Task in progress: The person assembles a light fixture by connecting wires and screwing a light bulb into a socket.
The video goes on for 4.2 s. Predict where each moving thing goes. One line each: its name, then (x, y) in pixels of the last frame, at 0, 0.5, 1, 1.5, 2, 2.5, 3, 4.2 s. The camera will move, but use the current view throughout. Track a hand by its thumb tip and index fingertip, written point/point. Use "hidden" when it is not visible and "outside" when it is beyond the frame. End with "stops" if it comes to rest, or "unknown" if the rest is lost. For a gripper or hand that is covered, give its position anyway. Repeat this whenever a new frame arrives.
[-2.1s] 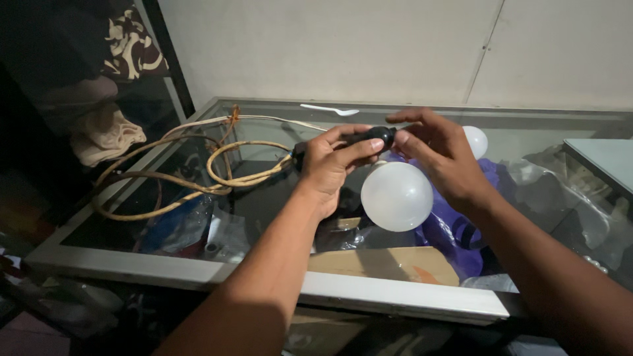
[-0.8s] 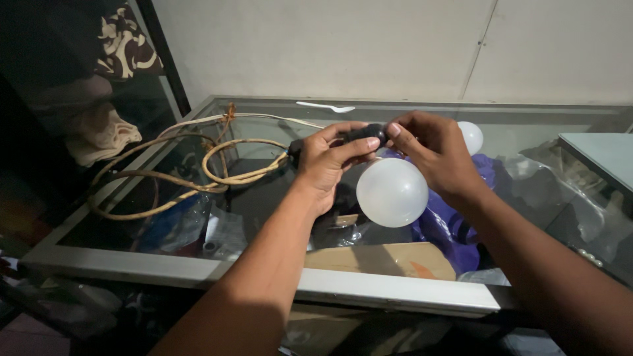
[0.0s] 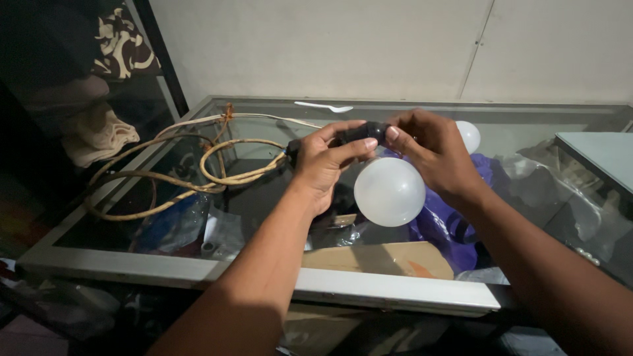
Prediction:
right hand: (389, 131)/(387, 134) (391, 136)/(383, 122) (394, 132)/(386, 120) (389, 128)/(389, 131) (388, 132)/(386, 127) (394, 125)/(387, 118) (390, 121)/(385, 130) (390, 132)/(380, 121)

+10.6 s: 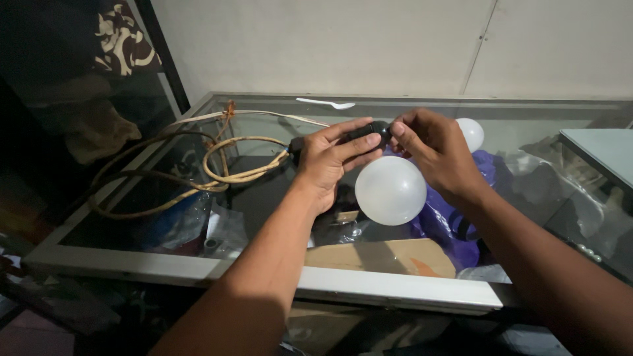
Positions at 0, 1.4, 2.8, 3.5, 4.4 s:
black lamp socket body: (362, 134) (364, 127) (353, 120) (361, 130) (359, 129)
black socket cap: (381, 132) (390, 125) (397, 116) (384, 126) (385, 126)
left hand: (373, 141)/(371, 123) (380, 143)/(373, 113) (378, 126)/(363, 112) (384, 142)/(375, 117) (381, 142)/(376, 117)
right hand: (396, 127)/(393, 134) (400, 132)/(394, 118) (412, 125)/(405, 112) (397, 136)/(391, 121) (399, 131)/(394, 124)

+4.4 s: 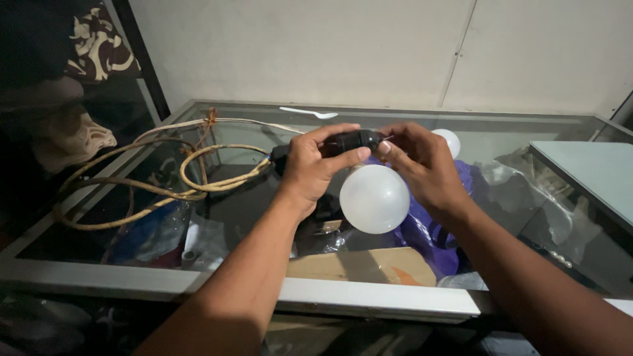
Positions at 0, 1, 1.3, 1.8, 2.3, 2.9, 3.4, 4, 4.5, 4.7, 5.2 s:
black lamp socket body: (344, 142) (349, 144) (347, 143) (349, 142) (349, 145) (320, 136) (320, 138) (338, 144) (339, 143) (340, 146) (335, 148)
black socket cap: (369, 140) (370, 142) (370, 140) (370, 139) (369, 143) (332, 126) (333, 129) (358, 141) (357, 142) (361, 146) (355, 141)
left hand: (366, 156)/(360, 131) (369, 157)/(364, 134) (368, 155)/(362, 132) (367, 156)/(361, 132) (368, 161)/(362, 135) (316, 124)/(319, 122) (320, 128)/(321, 123) (348, 143)/(348, 127) (358, 150)/(351, 132) (362, 154)/(355, 134) (355, 149)/(336, 138)
right hand: (383, 146)/(378, 138) (385, 141)/(380, 147) (386, 140)/(379, 140) (386, 137)/(377, 141) (383, 141)/(377, 146) (379, 186)/(377, 165) (396, 144)/(390, 146) (396, 137)/(387, 134) (384, 146)/(380, 141) (379, 152)/(377, 146) (395, 135)/(386, 131)

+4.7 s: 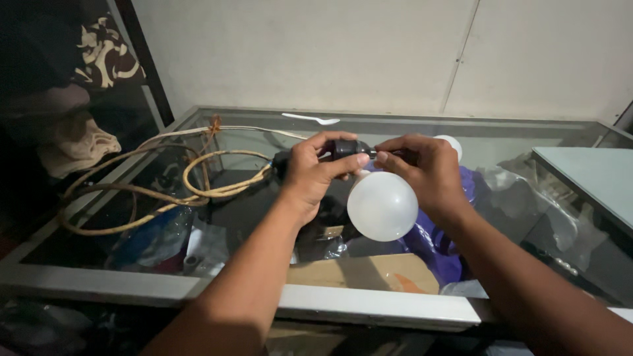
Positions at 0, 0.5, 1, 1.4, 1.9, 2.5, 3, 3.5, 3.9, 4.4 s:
black lamp socket body: (342, 150) (337, 153) (329, 152) (331, 150) (332, 150) (340, 147) (345, 140) (345, 148) stops
black socket cap: (363, 150) (357, 146) (340, 141) (341, 138) (336, 131) (331, 135) (328, 135) (328, 145) stops
white cable with red and black wire ends: (261, 129) (263, 125) (254, 119) (253, 115) (253, 111) (246, 111) (243, 112) (239, 111) stops
small white light bulb: (451, 146) (451, 146) (451, 146) (451, 146) (451, 146) (406, 143) (409, 150) (388, 151) (387, 156) (383, 154)
left hand: (364, 159)/(357, 139) (357, 154)/(338, 143) (338, 141)/(338, 131) (337, 135)/(337, 132) (332, 131)/(331, 126) (329, 125)/(325, 125) (328, 129)/(318, 132) (333, 140)/(317, 112) (347, 146)/(323, 135) (343, 141)/(314, 141)
right hand: (381, 157)/(379, 150) (397, 139)/(388, 136) (483, 88)/(493, 71) (469, 97)/(491, 57) (413, 175)/(408, 138) (417, 121)/(405, 119) (415, 131)/(412, 123) (398, 148)/(402, 122) (396, 141)/(401, 133) (401, 146)/(396, 123)

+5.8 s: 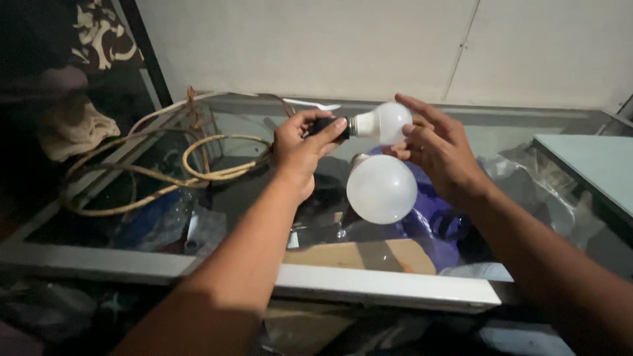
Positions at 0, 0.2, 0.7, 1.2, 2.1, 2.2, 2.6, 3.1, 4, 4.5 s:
left hand: (341, 124)/(331, 116) (344, 126)/(332, 117) (353, 137)/(334, 118) (353, 137)/(335, 116) (351, 130)/(331, 115) stops
right hand: (407, 121)/(395, 100) (402, 124)/(395, 107) (404, 123)/(396, 106) (405, 122)/(399, 105) (395, 128)/(393, 109) (398, 118)/(388, 118) (408, 111)/(391, 117) (399, 130)/(393, 114) (399, 124)/(389, 119) (396, 129)/(388, 116)

